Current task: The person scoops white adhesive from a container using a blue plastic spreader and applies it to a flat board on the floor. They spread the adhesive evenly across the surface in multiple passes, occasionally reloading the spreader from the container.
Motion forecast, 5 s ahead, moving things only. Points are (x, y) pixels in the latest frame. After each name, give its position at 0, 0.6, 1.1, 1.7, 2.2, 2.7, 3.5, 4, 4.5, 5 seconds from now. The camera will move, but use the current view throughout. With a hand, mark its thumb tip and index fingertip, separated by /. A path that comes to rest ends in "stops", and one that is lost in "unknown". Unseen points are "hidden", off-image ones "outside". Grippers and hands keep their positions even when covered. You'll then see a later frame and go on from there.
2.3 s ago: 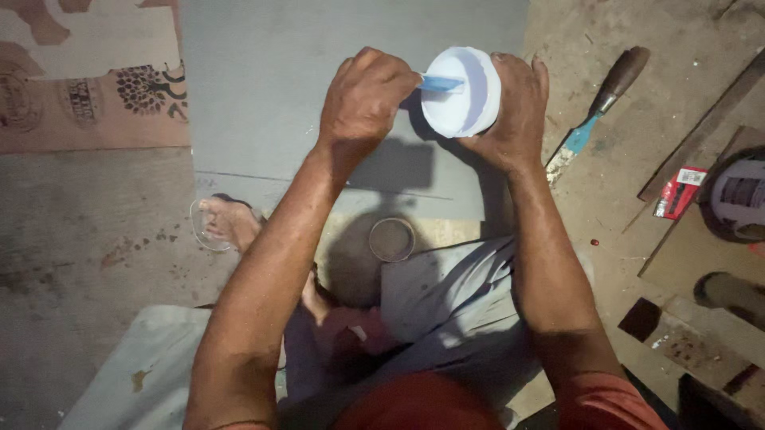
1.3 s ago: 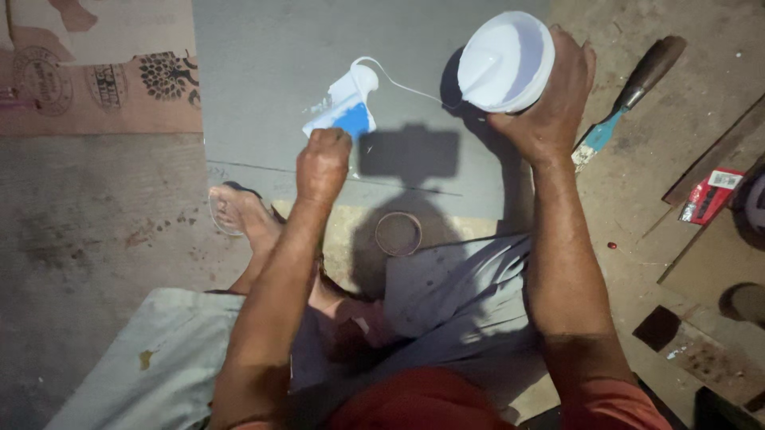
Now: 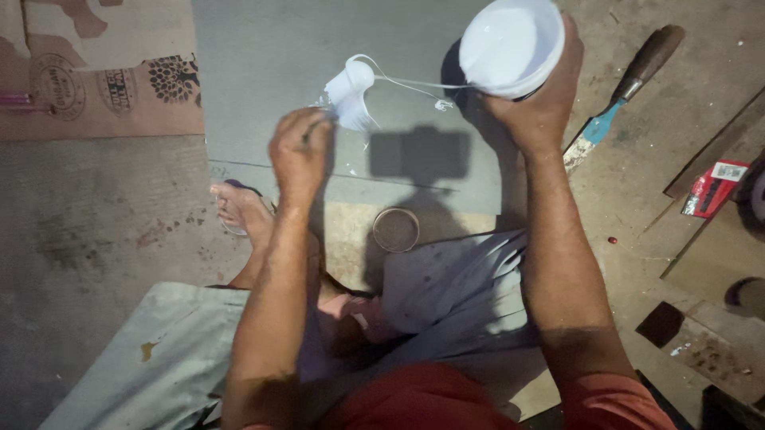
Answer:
blue plastic spreader: (325, 113) (371, 161) (343, 147) (298, 138) (295, 133) (298, 131) (356, 90) (296, 87) (239, 84) (184, 82)
small open white adhesive tub: (512, 50) (522, 43) (686, 93) (685, 180) (646, 195) stops
left hand: (322, 127)/(323, 117) (346, 180)/(354, 171) (340, 163)/(324, 138) (299, 151)/(295, 147) (294, 146)/(287, 132) (290, 145)/(285, 129) (341, 99)/(336, 82) unknown
right hand: (482, 94)/(564, 24) (483, 89)/(558, 24) (618, 126)/(657, 90) (618, 193)/(666, 180) (631, 236)/(644, 224) (506, 77)/(533, 41) (532, 83)/(533, 65) (546, 107)/(553, 98) stops

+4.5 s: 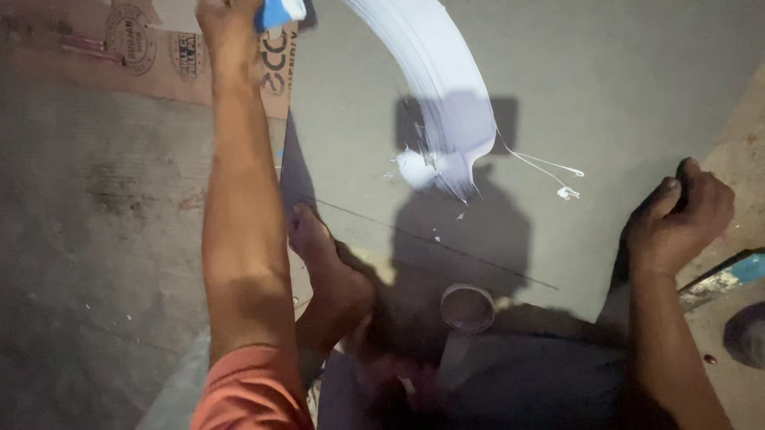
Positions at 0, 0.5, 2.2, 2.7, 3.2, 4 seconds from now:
blue plastic spreader: (326, 92) (268, 77) hidden (376, 33) (371, 51) (364, 79)
right hand: (674, 192)/(681, 178) (674, 189)/(680, 174) (689, 196)/(699, 186) (684, 192)/(695, 177) (683, 190)/(690, 175) (669, 181)/(677, 163)

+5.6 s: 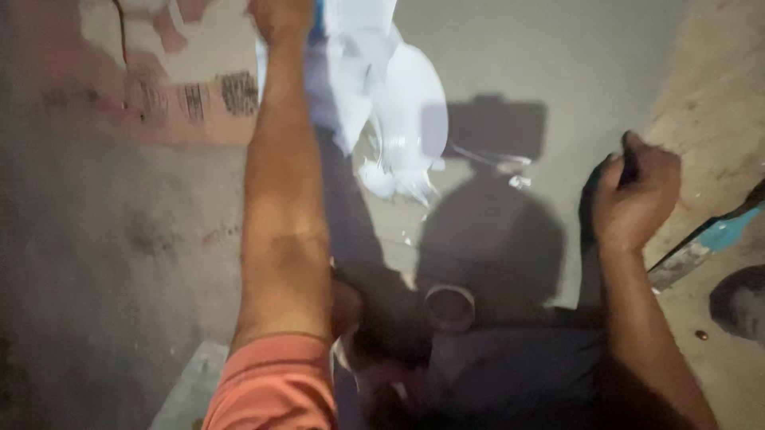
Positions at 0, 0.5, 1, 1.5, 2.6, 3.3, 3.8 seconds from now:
blue plastic spreader: hidden hidden (298, 16) outside hidden hidden hidden
right hand: (618, 168)/(625, 145) (621, 175)/(630, 151) (616, 168)/(627, 146) (613, 166)/(623, 142) (613, 168)/(622, 145) (601, 163)/(612, 142) (600, 162)/(611, 140)

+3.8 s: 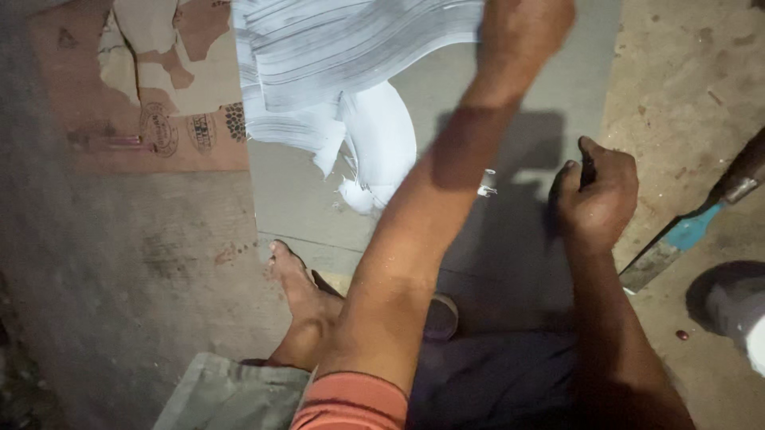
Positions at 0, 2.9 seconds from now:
right hand: (575, 168)/(584, 146) (590, 173)/(595, 149)

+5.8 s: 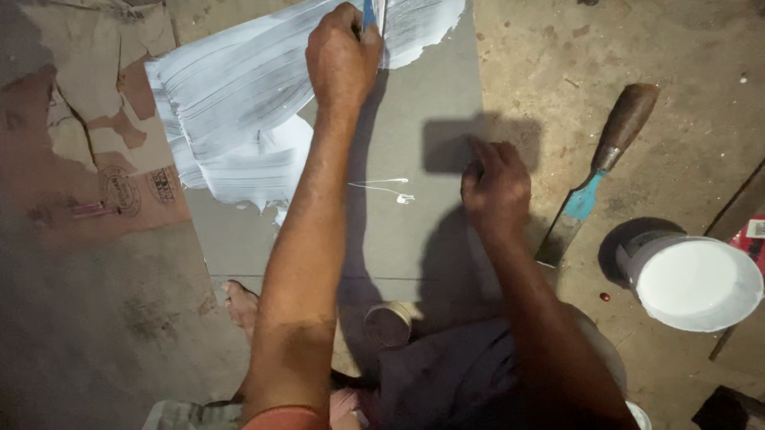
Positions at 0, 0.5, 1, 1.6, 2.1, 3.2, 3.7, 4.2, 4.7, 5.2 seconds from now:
blue plastic spreader: (373, 17) (352, 56) (334, 91) (357, 104) (373, 114) (237, 238) (284, 175) (338, 103) (277, 101) hidden
right hand: (476, 164)/(476, 139) (477, 166)/(477, 138) (478, 168)/(480, 147) (494, 166)/(496, 140) (500, 163)/(506, 144) (512, 157)/(517, 139) (493, 166)/(502, 144) (485, 162)/(493, 140) (483, 161)/(486, 145) (481, 156)/(478, 145)

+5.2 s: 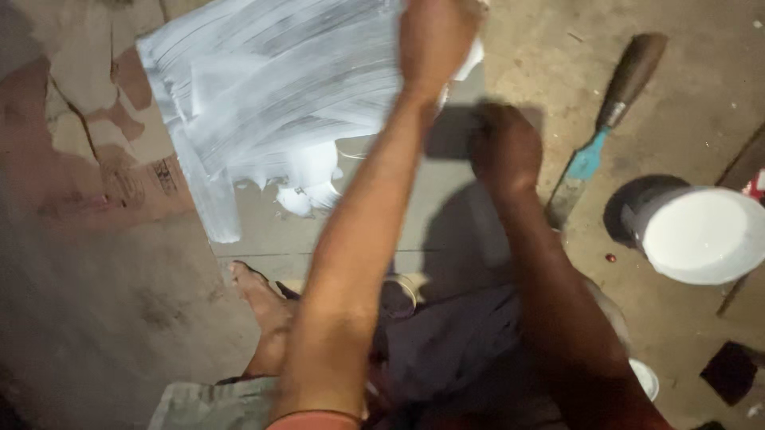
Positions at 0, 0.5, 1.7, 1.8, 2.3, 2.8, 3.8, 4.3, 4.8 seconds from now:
blue plastic spreader: hidden hidden (196, 155) (207, 180) (414, 94) (319, 96) (362, 213) (318, 177) (385, 147)
left hand: (466, 1)/(459, 3) (503, 10)/(490, 7) (200, 162)/(192, 161) (208, 192)/(202, 192) (424, 116)/(413, 111) (307, 103)/(302, 107) (351, 231)/(349, 223) (318, 194)/(313, 193) (382, 176)/(377, 173)
right hand: (479, 124)/(475, 113) (471, 124)/(471, 115) (502, 119)/(499, 105) (503, 122)/(503, 112) (526, 108)/(525, 100) (521, 116)/(523, 102) (508, 128)/(518, 121) (513, 133)/(512, 131) (503, 115)/(505, 113)

